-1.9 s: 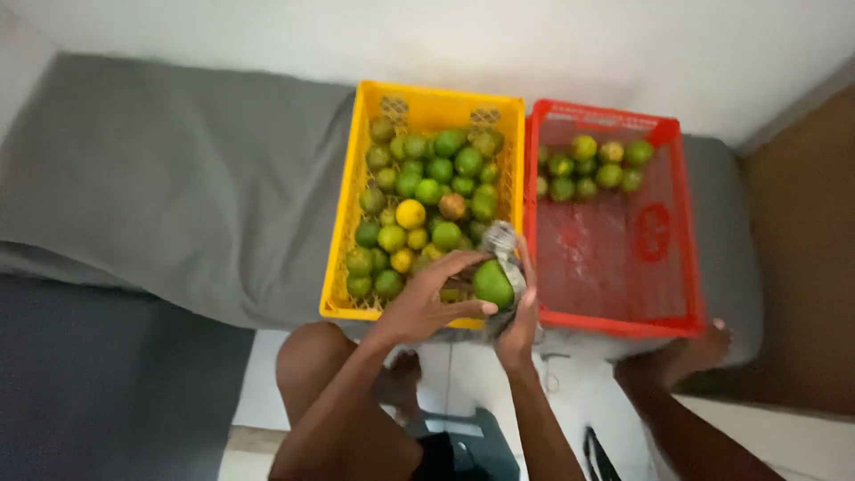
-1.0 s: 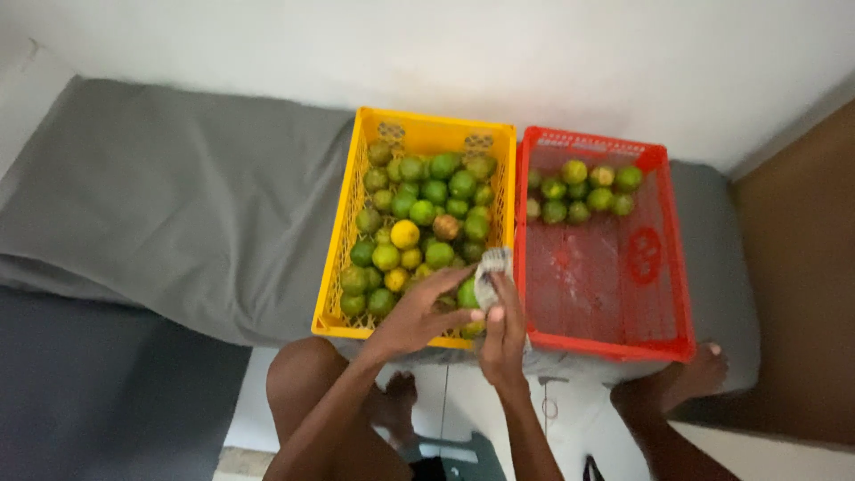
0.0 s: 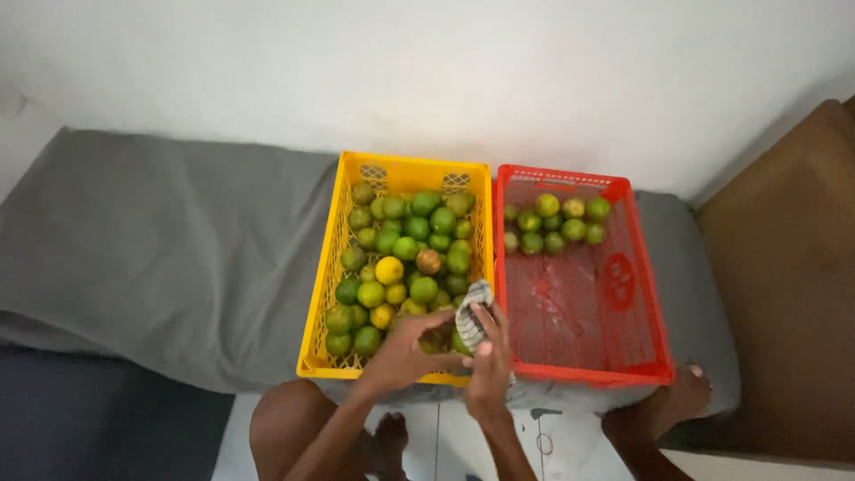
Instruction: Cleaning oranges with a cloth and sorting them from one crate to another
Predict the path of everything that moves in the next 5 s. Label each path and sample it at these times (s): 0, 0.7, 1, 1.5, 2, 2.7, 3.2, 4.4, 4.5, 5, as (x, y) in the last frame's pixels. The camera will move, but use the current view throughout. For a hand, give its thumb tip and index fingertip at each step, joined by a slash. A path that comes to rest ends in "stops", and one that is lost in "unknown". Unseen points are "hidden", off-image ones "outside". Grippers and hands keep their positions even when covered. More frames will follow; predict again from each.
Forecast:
checkered cloth: (473, 313) (465, 332) (454, 328) (462, 336) (471, 342) (473, 348) (478, 327) (470, 341) (470, 341) (471, 349)
bright green orange: (461, 341) hidden hidden hidden (459, 337) (468, 342) (463, 319) (463, 334) (458, 337) (468, 334)
left hand: (464, 365)/(462, 324) (451, 374)/(457, 325) (437, 355)/(444, 308) (465, 359)/(465, 316) (463, 358)/(464, 308) (477, 372)/(476, 320) (473, 350)/(459, 295) (463, 342)/(472, 308) (460, 350)/(469, 313) (473, 352)/(464, 313)
right hand: (485, 343)/(473, 307) (465, 367)/(460, 321) (453, 362)/(443, 323) (490, 336)/(471, 305) (504, 314)/(470, 296) (495, 315)/(483, 299) (482, 328)/(487, 295) (481, 319)/(471, 296) (468, 330)/(469, 301) (477, 325)/(488, 305)

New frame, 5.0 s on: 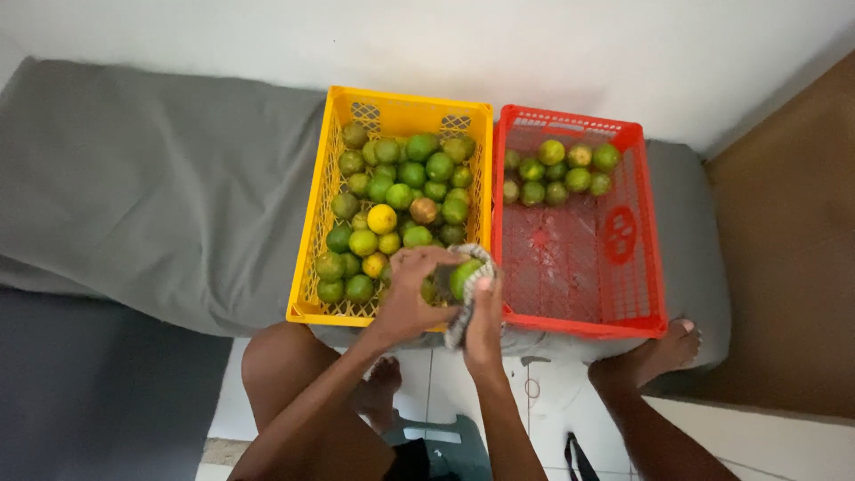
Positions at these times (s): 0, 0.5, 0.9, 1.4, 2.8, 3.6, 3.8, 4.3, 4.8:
checkered cloth: (468, 294) (474, 308) (492, 304) (480, 299) (469, 272) (476, 270) (468, 284) (453, 262) (472, 279)
bright green orange: (465, 279) (482, 281) (486, 287) (478, 267) (463, 283) (461, 276) (461, 262) (439, 261) (451, 261)
left hand: (470, 297)/(462, 258) (479, 308)/(480, 254) (488, 317)/(485, 259) (471, 289)/(470, 244) (484, 289)/(460, 253) (461, 294)/(464, 249) (465, 285)/(455, 235) (457, 279)/(446, 230) (462, 286)/(451, 240)
right hand: (475, 269)/(487, 251) (487, 271)/(514, 260) (513, 267)/(491, 258) (514, 262)/(481, 255) (484, 279)/(484, 242) (481, 284)/(487, 245) (485, 266)/(488, 244) (456, 296)/(469, 248) (478, 299)/(476, 255)

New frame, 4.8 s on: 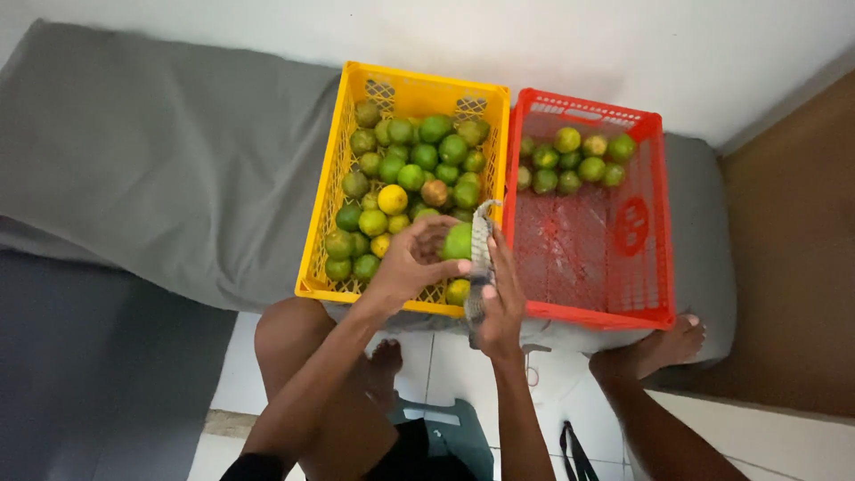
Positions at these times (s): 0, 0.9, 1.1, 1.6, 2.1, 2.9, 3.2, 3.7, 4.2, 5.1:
checkered cloth: (481, 261) (484, 251) (470, 247) (475, 264) (482, 249) (481, 253) (470, 247) (461, 280) (471, 304) (487, 295)
bright green orange: (460, 242) (475, 268) (454, 249) (463, 269) (469, 269) (461, 261) (456, 257) (462, 248) (490, 271) (501, 265)
left hand: (470, 267)/(460, 220) (477, 272)/(472, 246) (468, 265)/(462, 229) (476, 283)/(471, 252) (477, 283)/(471, 250) (476, 285)/(466, 241) (473, 281)/(461, 231) (479, 268)/(469, 213) (492, 304)/(494, 241) (493, 289)/(500, 236)
right hand: (486, 281)/(486, 236) (512, 268)/(496, 224) (472, 282)/(477, 241) (487, 292)/(499, 244) (505, 273)/(490, 225) (483, 289)/(490, 244) (495, 263)/(482, 226) (494, 270)/(480, 243) (517, 264)/(481, 247) (552, 268)/(511, 241)

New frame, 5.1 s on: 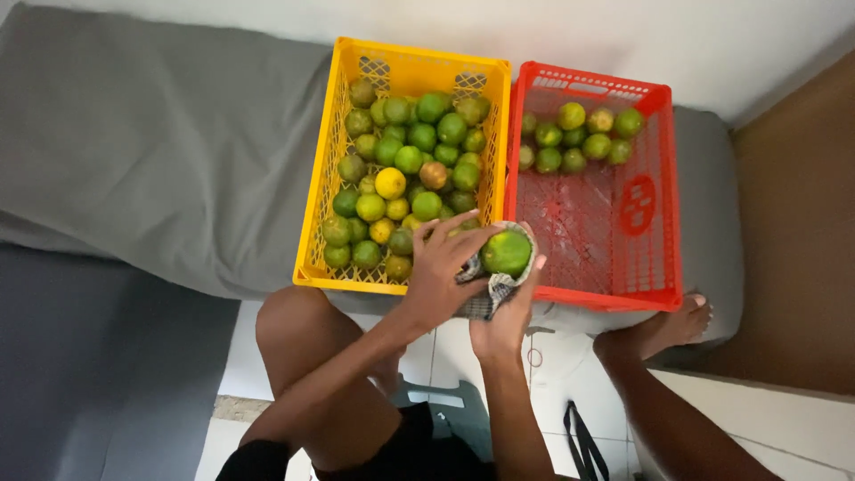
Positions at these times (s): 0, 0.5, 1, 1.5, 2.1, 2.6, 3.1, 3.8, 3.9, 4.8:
checkered cloth: (492, 283) (476, 258) (465, 260) (465, 261) (456, 274) (479, 250) (467, 281) (565, 293) (602, 290) (633, 306)
bright green orange: (506, 253) (474, 231) (474, 248) (472, 241) (470, 232) (491, 261) (493, 256) (355, 152) (363, 117) (379, 79)
left hand: (498, 277)/(505, 223) (467, 249)/(475, 212) (469, 277)/(477, 231) (453, 273)/(476, 229) (468, 253)/(460, 207) (479, 284)/(486, 252) (488, 278)/(491, 252) (355, 172)/(351, 128) (356, 134)/(360, 103) (375, 131)/(390, 103)
right hand: (558, 255)/(517, 228) (480, 256)/(484, 219) (489, 246)/(482, 217) (466, 247)/(478, 218) (490, 253)/(492, 229) (510, 275)/(512, 226) (531, 250)/(505, 217) (666, 280)/(650, 251) (680, 282)/(668, 254) (721, 288)/(694, 265)

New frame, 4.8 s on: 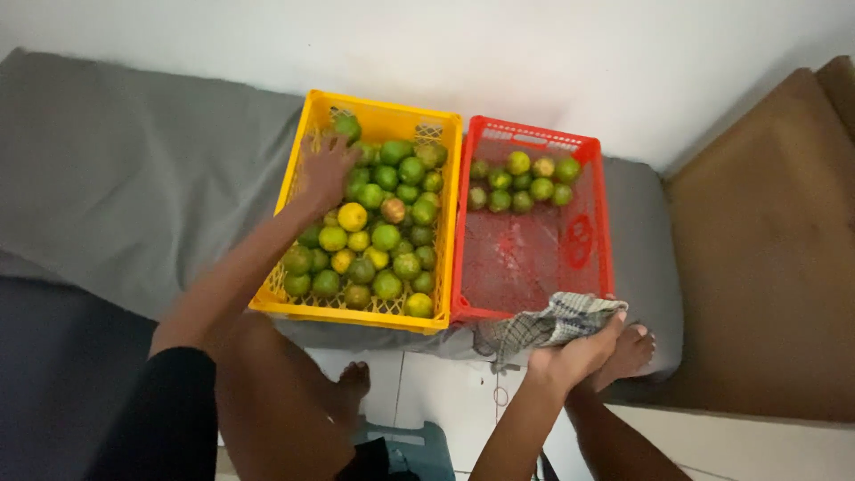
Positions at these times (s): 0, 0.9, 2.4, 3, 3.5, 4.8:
checkered cloth: (558, 323) (640, 350) (408, 290) (456, 264) (439, 285) (423, 305)
dull olive-green orange: (477, 198) hidden (417, 240) (449, 280) (437, 276) (434, 251)
left hand: (341, 175)/(356, 151) (496, 189)/(486, 174) (420, 262)/(427, 225) (448, 295)/(451, 250) (436, 292)/(452, 259) (434, 271)/(435, 228)
right hand: (625, 303)/(607, 286) (725, 359)/(700, 348) (439, 268)/(444, 236) (491, 272)/(473, 254) (462, 267)/(459, 246) (461, 273)/(473, 261)

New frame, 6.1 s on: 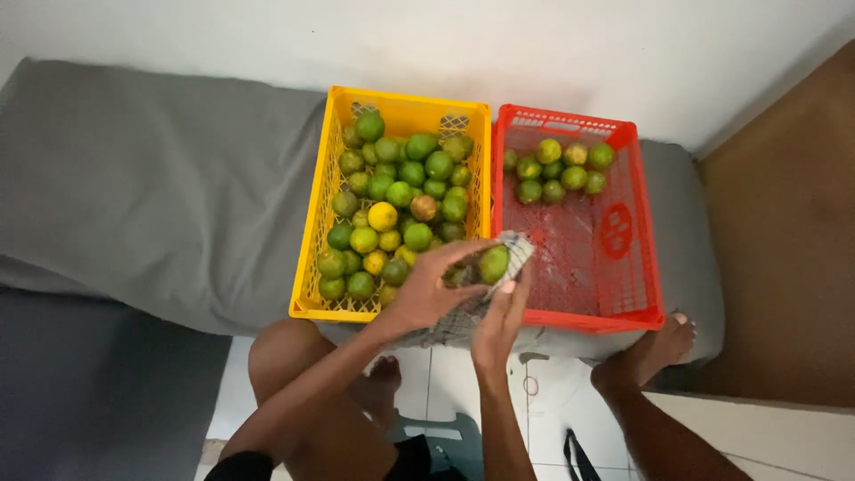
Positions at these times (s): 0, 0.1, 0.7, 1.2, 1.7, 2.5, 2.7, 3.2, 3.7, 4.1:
checkered cloth: (497, 278) (511, 266) (502, 266) (488, 271) (476, 288) (487, 289) (467, 301) (483, 275) (493, 276) (473, 291)
dull olive-green orange: (494, 263) (508, 284) (499, 263) (481, 267) (489, 282) (491, 274) (492, 272) (474, 266) (479, 281) (485, 255)
left hand: (494, 289)/(498, 239) (504, 300)/(511, 254) (499, 281)/(503, 243) (485, 283)/(491, 237) (486, 301)/(494, 254) (487, 299)/(490, 256) (490, 296)/(491, 249) (487, 292)/(479, 243) (487, 304)/(485, 255) (491, 274)/(474, 228)
right hand: (511, 277)/(528, 251) (531, 277)/(529, 255) (523, 264)/(520, 246) (500, 272)/(505, 245) (501, 264)/(496, 247) (493, 277)/(493, 248) (520, 272)/(506, 255) (498, 284)/(499, 241) (508, 288)/(512, 252) (500, 284)/(509, 256)

